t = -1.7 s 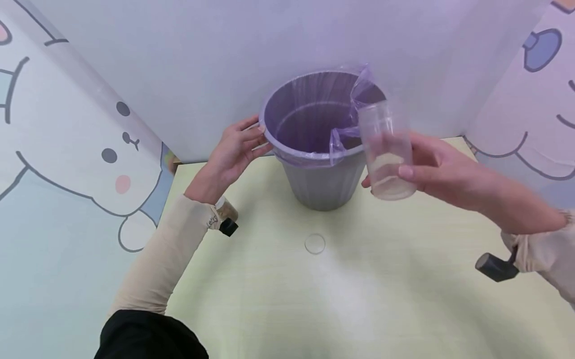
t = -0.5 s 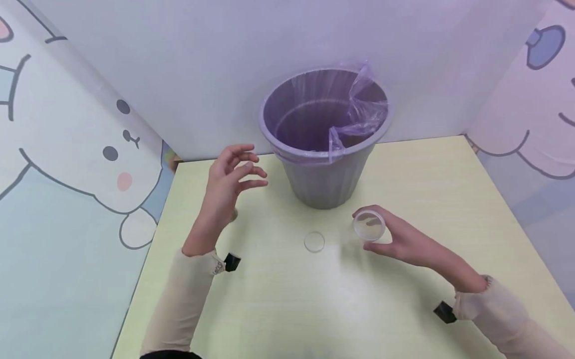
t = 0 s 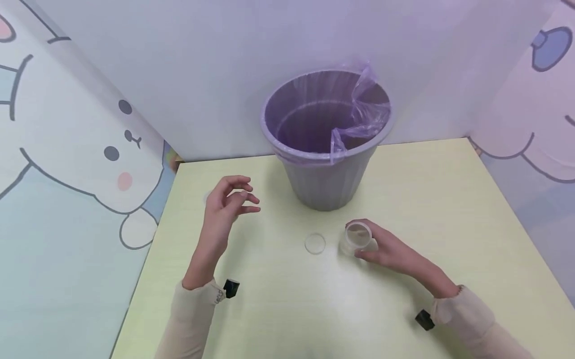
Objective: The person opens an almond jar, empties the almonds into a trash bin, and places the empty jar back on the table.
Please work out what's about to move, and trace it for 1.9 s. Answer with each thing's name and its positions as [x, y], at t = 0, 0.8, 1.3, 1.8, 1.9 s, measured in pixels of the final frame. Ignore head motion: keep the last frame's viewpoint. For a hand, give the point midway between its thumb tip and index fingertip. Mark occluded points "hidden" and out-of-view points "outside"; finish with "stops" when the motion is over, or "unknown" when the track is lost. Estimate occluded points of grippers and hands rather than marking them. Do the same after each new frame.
left hand: [247, 186] [278, 177] [324, 154] [338, 151] [340, 151]
right hand: [354, 243] [361, 242] [399, 172] [398, 98] [391, 95]

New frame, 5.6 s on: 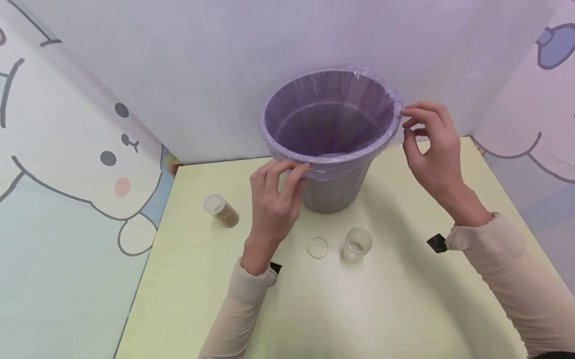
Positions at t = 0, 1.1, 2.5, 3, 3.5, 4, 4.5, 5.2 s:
empty clear plastic jar: [356, 245] [356, 245] [327, 238] [310, 246] [309, 251] stops
clear jar of almonds: [224, 213] [224, 213] [247, 216] [262, 215] [286, 218] [311, 218] [325, 217] [325, 218]
translucent almond jar screw cap: [214, 203] [214, 203] [237, 206] [251, 207] [267, 210] [289, 210] [305, 210] [305, 212]
clear round lid: [317, 247] [317, 247] [308, 252] [293, 258] [288, 261] stops
left hand: [306, 171] [202, 206] [236, 208] [251, 209] [269, 213] [292, 212] [308, 213] [309, 217]
right hand: [412, 118] [387, 224] [333, 242] [318, 250] [325, 234] [331, 220] [338, 220] [338, 220]

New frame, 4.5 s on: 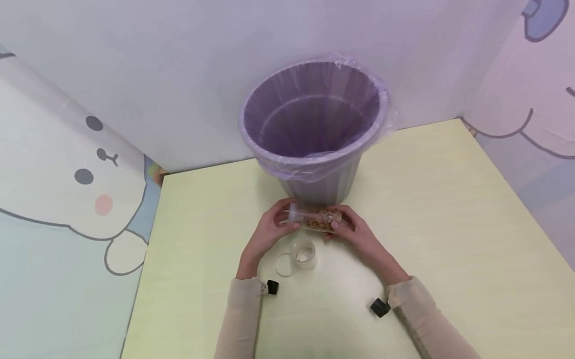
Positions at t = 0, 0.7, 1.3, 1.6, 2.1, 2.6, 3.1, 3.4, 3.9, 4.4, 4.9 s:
right hand: [332, 218] [332, 218] [330, 221] [329, 221] [324, 225] stops

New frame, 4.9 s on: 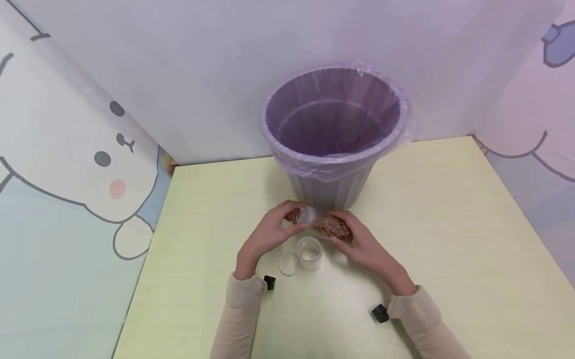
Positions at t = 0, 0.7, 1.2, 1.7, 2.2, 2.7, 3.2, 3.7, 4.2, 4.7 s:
clear jar of almonds: [329, 225] [337, 216] [337, 217] [336, 217] [334, 217] [332, 215] [332, 216] [332, 217] [334, 216] [339, 218]
right hand: [331, 228] [340, 221] [343, 220] [342, 221] [340, 220] [339, 219] [338, 219] [338, 220] [340, 219] [343, 221]

